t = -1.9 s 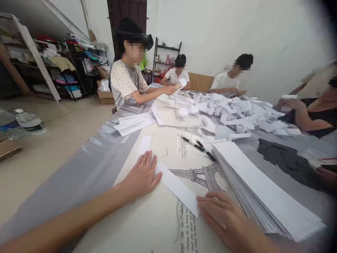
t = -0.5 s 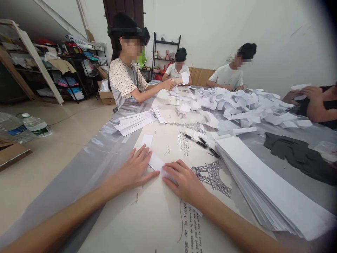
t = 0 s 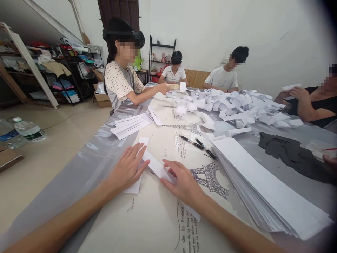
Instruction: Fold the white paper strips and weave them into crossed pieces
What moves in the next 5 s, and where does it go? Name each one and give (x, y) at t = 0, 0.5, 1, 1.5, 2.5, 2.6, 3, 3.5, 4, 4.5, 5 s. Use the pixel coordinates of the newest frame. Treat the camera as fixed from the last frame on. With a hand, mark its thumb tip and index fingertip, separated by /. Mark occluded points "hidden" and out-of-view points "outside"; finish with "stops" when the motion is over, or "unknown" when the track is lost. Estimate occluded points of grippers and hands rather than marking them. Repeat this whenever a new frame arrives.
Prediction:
white paper strip with lengthwise fold: (164, 174) (174, 177) (172, 181) (171, 182) (170, 181) (170, 181) (170, 181) (169, 180) (163, 171) stops
left hand: (148, 161)/(149, 148) (158, 176)/(166, 164) (159, 176)/(162, 172) (161, 170)/(164, 161) (168, 169)/(162, 157) (168, 169)/(162, 156) (168, 169)/(162, 156) (166, 166)/(161, 155) (169, 171)/(163, 158) (166, 170)/(165, 155) (165, 169)/(164, 156)
right hand: (164, 178)/(161, 162) (169, 167)/(167, 163) (173, 168)/(166, 161) (172, 169)/(164, 162) (179, 177)/(167, 169) (179, 177)/(167, 168) (181, 180)/(171, 174) (180, 179)/(171, 172) (177, 187)/(168, 176) (176, 189)/(167, 174) (179, 193)/(168, 185)

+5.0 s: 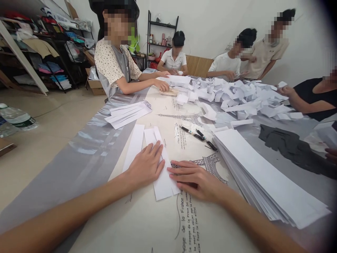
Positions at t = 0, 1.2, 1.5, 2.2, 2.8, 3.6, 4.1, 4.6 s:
left hand: (164, 160)/(163, 147) (168, 169)/(165, 153) (164, 166)/(164, 154) (167, 167)/(167, 150) (158, 162)/(164, 145) (162, 162)/(164, 154) (168, 166)/(165, 152) (166, 162)/(163, 146)
right hand: (178, 184)/(167, 177) (179, 198)/(172, 187) (178, 197)/(172, 191) (179, 194)/(172, 185) (171, 189)/(167, 166) (176, 178)/(167, 169) (174, 181)/(167, 168) (179, 191)/(170, 179)

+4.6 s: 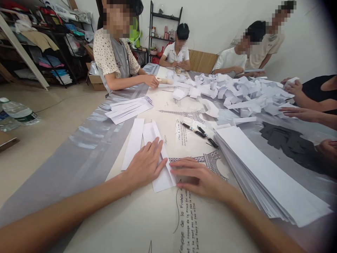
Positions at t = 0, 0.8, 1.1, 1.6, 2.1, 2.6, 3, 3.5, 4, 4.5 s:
left hand: (166, 158)/(163, 142) (164, 160)/(168, 141) (164, 160)/(168, 142) (166, 162)/(167, 143) (164, 166)/(163, 152) (163, 166)/(162, 153) (163, 166)/(170, 154) (164, 167)/(169, 153) (163, 165)/(168, 152) (160, 165)/(164, 153)
right hand: (179, 186)/(170, 175) (177, 186)/(170, 183) (176, 186)/(169, 183) (175, 187)/(168, 184) (175, 188)/(168, 183) (175, 188)/(168, 185) (175, 188)/(168, 185) stops

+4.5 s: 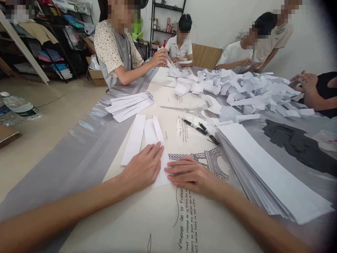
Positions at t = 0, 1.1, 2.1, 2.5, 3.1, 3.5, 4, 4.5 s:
left hand: (160, 161)/(164, 149) (161, 162)/(166, 152) (166, 143)/(165, 130) (166, 143)/(161, 127) (165, 140)/(163, 128) (161, 136)/(160, 126) (162, 137)/(162, 126) (153, 129)/(157, 125)

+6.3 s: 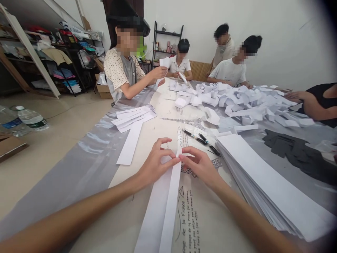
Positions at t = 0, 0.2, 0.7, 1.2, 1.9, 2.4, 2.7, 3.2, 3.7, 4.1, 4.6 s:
white paper strip with lengthwise fold: (163, 197) (171, 196) (175, 197) (174, 198) (176, 203) (179, 200) (179, 201) (178, 199) (184, 201) (185, 202) (188, 202)
left hand: (179, 158)/(176, 166) (182, 159)/(175, 153) (182, 161)/(179, 164) (182, 162)/(177, 164) (181, 161)/(180, 165) (178, 153)/(173, 164) (181, 159)/(178, 161) (181, 156)/(177, 164) (180, 157)/(175, 168) (179, 159)/(177, 171) (182, 160)/(178, 172)
right hand: (180, 154)/(180, 155) (183, 156)/(183, 160) (182, 159)/(179, 163) (183, 161)/(178, 164) (177, 167)/(178, 172) (178, 165)/(175, 168) (178, 165)/(176, 167) (181, 161)/(179, 167) (181, 160)/(186, 170) (182, 163)/(188, 174) (183, 162)/(193, 173)

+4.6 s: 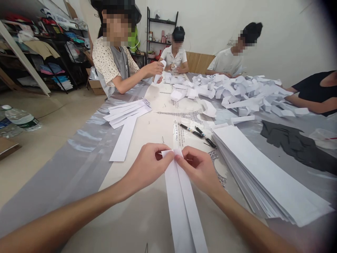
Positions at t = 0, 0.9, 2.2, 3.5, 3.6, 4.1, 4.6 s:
white paper strip with lengthwise fold: (182, 197) (187, 207) (184, 192) (192, 211) (190, 211) (180, 186) (178, 177)
left hand: (175, 154)/(172, 167) (172, 161)/(168, 166) (160, 149)/(155, 153) (165, 165)/(160, 169) (163, 165)/(160, 168) (156, 151)/(156, 154) (156, 150)/(157, 153)
right hand: (177, 156)/(187, 167) (168, 168)/(175, 175) (171, 169)/(174, 177) (165, 167)/(171, 179) (165, 167)/(168, 177) (168, 168)/(171, 173) (173, 166)/(177, 170)

